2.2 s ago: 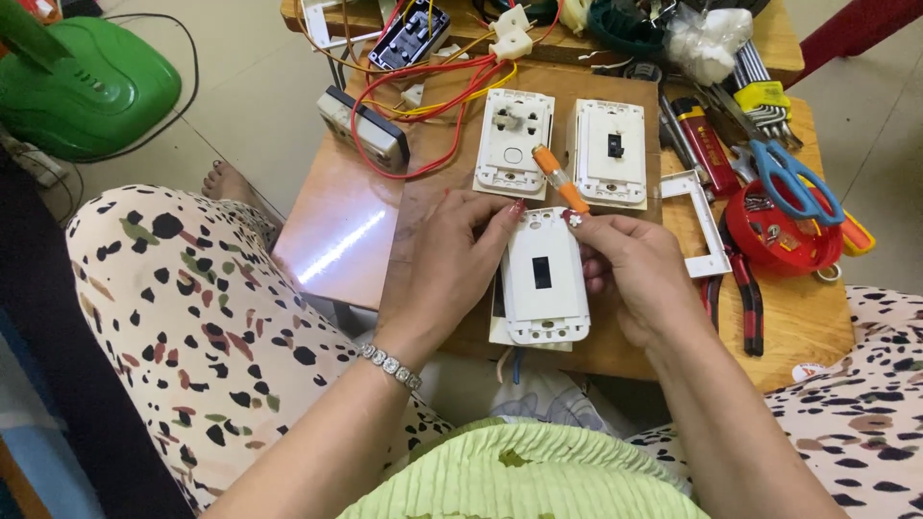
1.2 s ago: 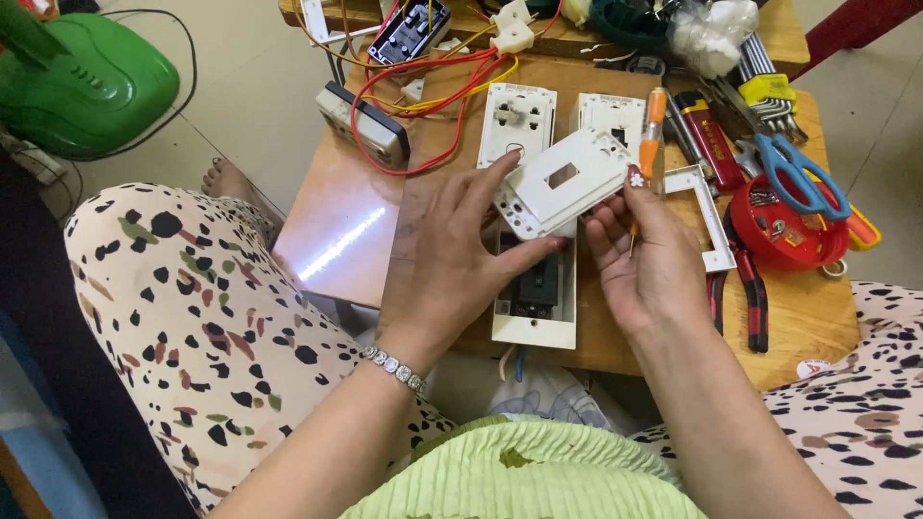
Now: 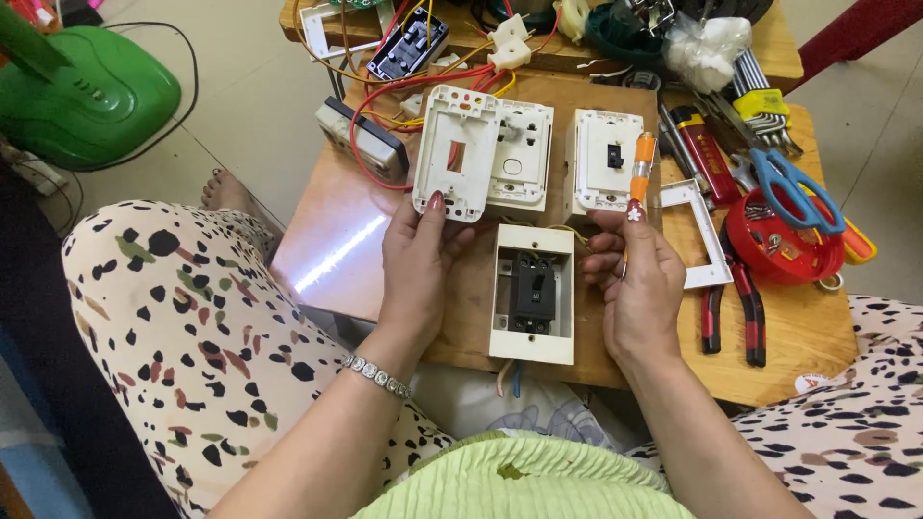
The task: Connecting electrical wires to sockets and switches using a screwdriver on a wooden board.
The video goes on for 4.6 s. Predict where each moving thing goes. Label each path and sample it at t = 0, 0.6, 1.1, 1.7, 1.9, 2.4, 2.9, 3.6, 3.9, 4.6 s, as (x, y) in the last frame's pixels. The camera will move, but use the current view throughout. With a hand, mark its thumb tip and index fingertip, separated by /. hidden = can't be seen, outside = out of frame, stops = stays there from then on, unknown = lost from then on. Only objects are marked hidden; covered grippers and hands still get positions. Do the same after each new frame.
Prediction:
white switch faceplate with small slot: (456, 153) (425, 150) (325, 180) (326, 192) (333, 150) (332, 160) (335, 177) (339, 198) (339, 194) (347, 200)
small orange tester screwdriver: (637, 187) (636, 188) (636, 189) (635, 187) (636, 186) (633, 186) (631, 188) (651, 185) (745, 193) (738, 218)
left hand: (439, 194)/(447, 180) (412, 194)/(407, 178) (335, 206)/(293, 194) (340, 220)/(288, 203) (347, 191)/(288, 158) (332, 201)/(278, 177) (324, 217)/(285, 194) (362, 217)/(314, 199) (386, 209)/(329, 180) (470, 238)/(453, 178)
right hand: (634, 208)/(600, 213) (629, 208)/(600, 214) (632, 208)/(600, 214) (632, 207)/(600, 215) (632, 206)/(601, 215) (629, 207)/(596, 214) (627, 209)/(595, 217) (643, 204)/(612, 211) (733, 225)/(730, 228) (727, 238)/(737, 250)

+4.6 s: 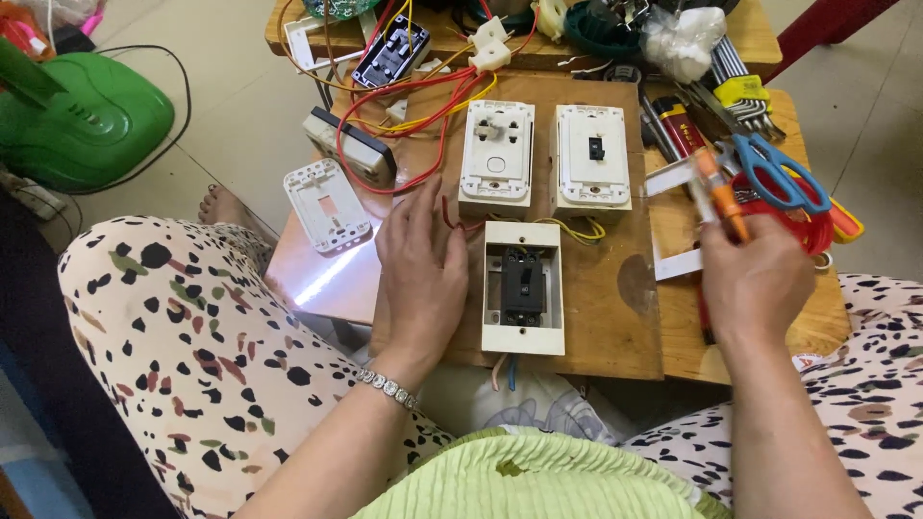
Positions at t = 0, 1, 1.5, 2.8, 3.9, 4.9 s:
white rectangular cover frame: (679, 216) (473, 171) (314, 201) (328, 205) stops
small orange tester screwdriver: (725, 205) (586, 164) (610, 167) (642, 171) (626, 195) (625, 194)
left hand: (457, 239)/(436, 179) (445, 208)/(445, 184) (286, 209)/(282, 203) (484, 231)/(498, 212) (499, 243)/(503, 201) (492, 235)/(501, 212)
right hand: (715, 225)/(726, 237) (567, 185)/(566, 203) (607, 184)/(594, 196) (620, 191)/(625, 171) (597, 202)/(612, 192) (595, 206)/(614, 189)

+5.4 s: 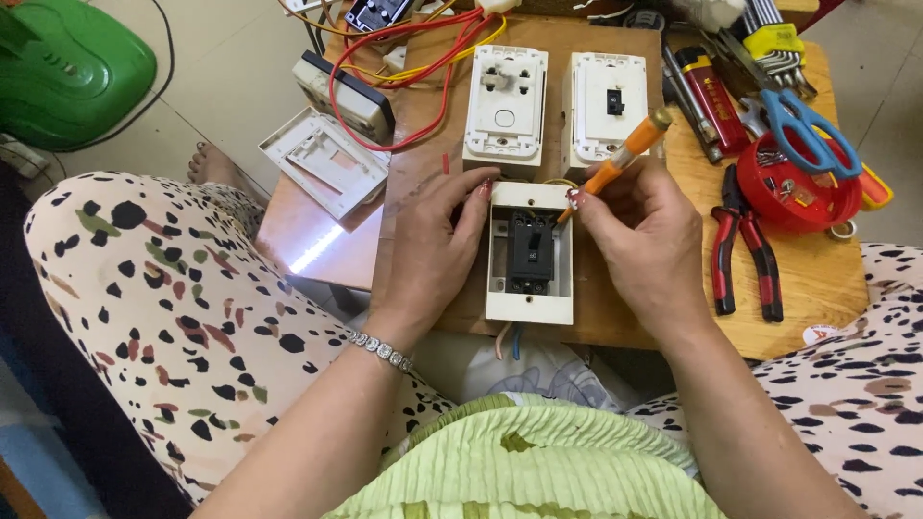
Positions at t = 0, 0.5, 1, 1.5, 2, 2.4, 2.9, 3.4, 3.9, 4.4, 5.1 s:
small orange tester screwdriver: (609, 172) (601, 179) (609, 177) (622, 169) (596, 177) (584, 164) (592, 147) (590, 165) (587, 163) (580, 156) (592, 170)
left hand: (485, 191)/(501, 170) (487, 195)/(506, 173) (485, 194)/(504, 174) (490, 195)/(506, 177) (487, 199)/(493, 174) (549, 180)/(567, 136) (582, 174)/(592, 130) (584, 189)/(585, 146) (586, 187)/(583, 145) (577, 183)/(573, 135) (686, 153)/(623, 204)
right hand: (582, 200)/(593, 178) (576, 208)/(586, 191) (577, 202)/(592, 193) (583, 194)/(603, 180) (565, 208)/(579, 184) (564, 205)/(578, 186) (560, 203)/(573, 187) (555, 219)/(562, 197) (563, 221)/(564, 209) (557, 218)/(560, 209) (558, 238)/(563, 199)

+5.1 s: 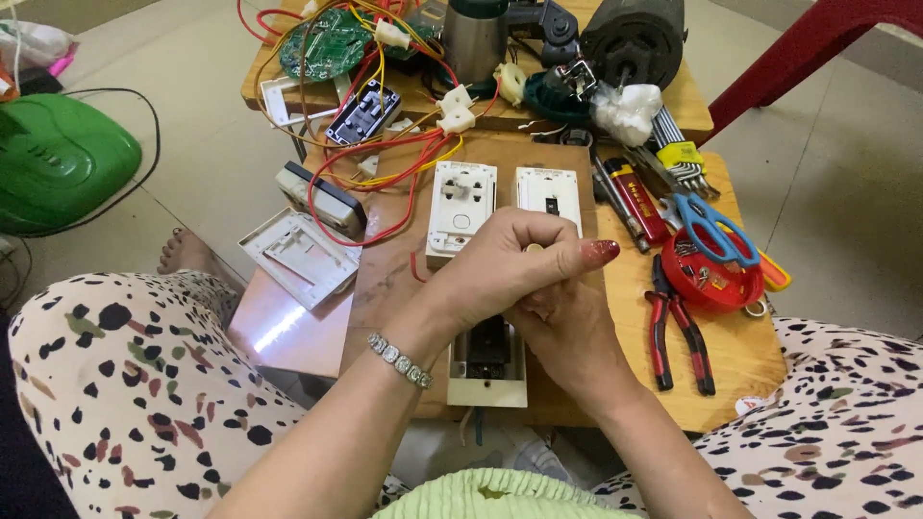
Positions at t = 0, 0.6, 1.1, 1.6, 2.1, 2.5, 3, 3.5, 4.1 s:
small orange tester screwdriver: (534, 252) (541, 245) (548, 239) (540, 225) (528, 255) (541, 257) (582, 251) (530, 270) (602, 240)
left hand: (602, 252)/(556, 290) (515, 182)/(527, 255) (604, 238)/(575, 292) (588, 230)/(547, 285) (575, 274)/(554, 233) (502, 321)/(478, 253) (504, 341)/(481, 264) stops
right hand: (510, 307)/(514, 271) (514, 298)/(521, 330) (510, 303)/(541, 324) (520, 311)/(513, 281) (518, 317)/(521, 293) (520, 285)/(519, 276) (554, 273)/(559, 257) (520, 287)/(518, 283) (598, 258)/(610, 269)

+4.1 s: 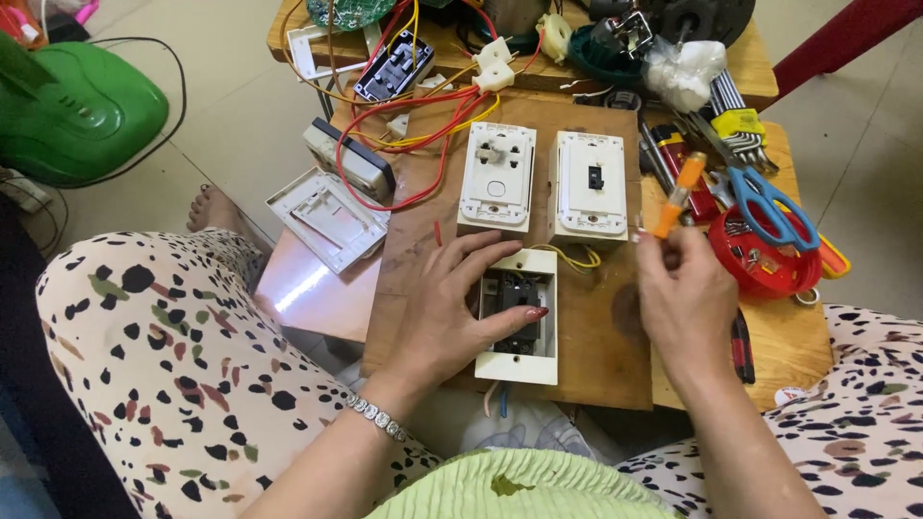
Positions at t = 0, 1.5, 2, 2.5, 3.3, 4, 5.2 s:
small orange tester screwdriver: (669, 213) (667, 268) stops
blue-handled scissors: (751, 189) (751, 190) (701, 191) stops
large yellow and red screwdriver: (819, 248) (819, 248) (819, 248) (804, 230) (846, 231) (762, 208) (642, 199)
left hand: (541, 317)/(521, 241) (536, 317)/(520, 254) (536, 321)/(522, 258) (536, 320)/(521, 261) (538, 321)/(523, 264) (540, 319)/(526, 263) (525, 275)/(482, 270)
right hand: (643, 238)/(654, 251) (753, 239)/(801, 239) (835, 266)/(853, 250) (828, 264)/(842, 252) outside/(894, 257) (855, 208)/(819, 192) (788, 126)/(742, 128)

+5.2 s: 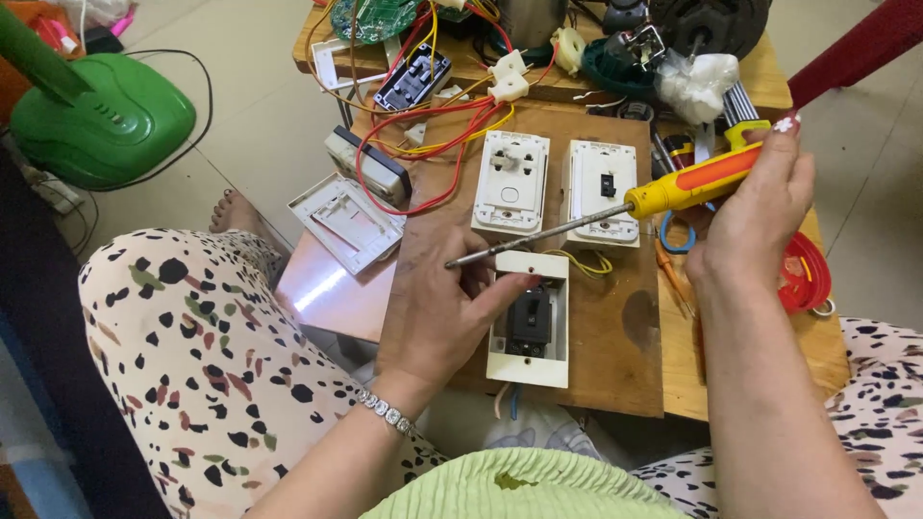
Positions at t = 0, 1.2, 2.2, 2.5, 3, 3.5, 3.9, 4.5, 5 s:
large yellow and red screwdriver: (642, 200) (591, 121) (560, 136) (570, 157) (540, 165) (541, 168) (539, 168) (535, 179) (554, 180)
left hand: (532, 277)/(489, 272) (520, 266)/(530, 247) (524, 270)/(528, 252) (522, 276)/(521, 256) (527, 280)/(519, 276) (524, 280)/(522, 269) (521, 276)/(521, 258) (522, 272)/(522, 256) (522, 279)/(529, 256)
right hand: (795, 131)/(749, 133) (553, 194)/(509, 194) (539, 244)/(522, 231) (532, 228)/(514, 191) (513, 231)/(511, 226) (511, 235)/(503, 210) (512, 236)/(506, 221) (507, 244)/(518, 221) (511, 170)/(513, 170)

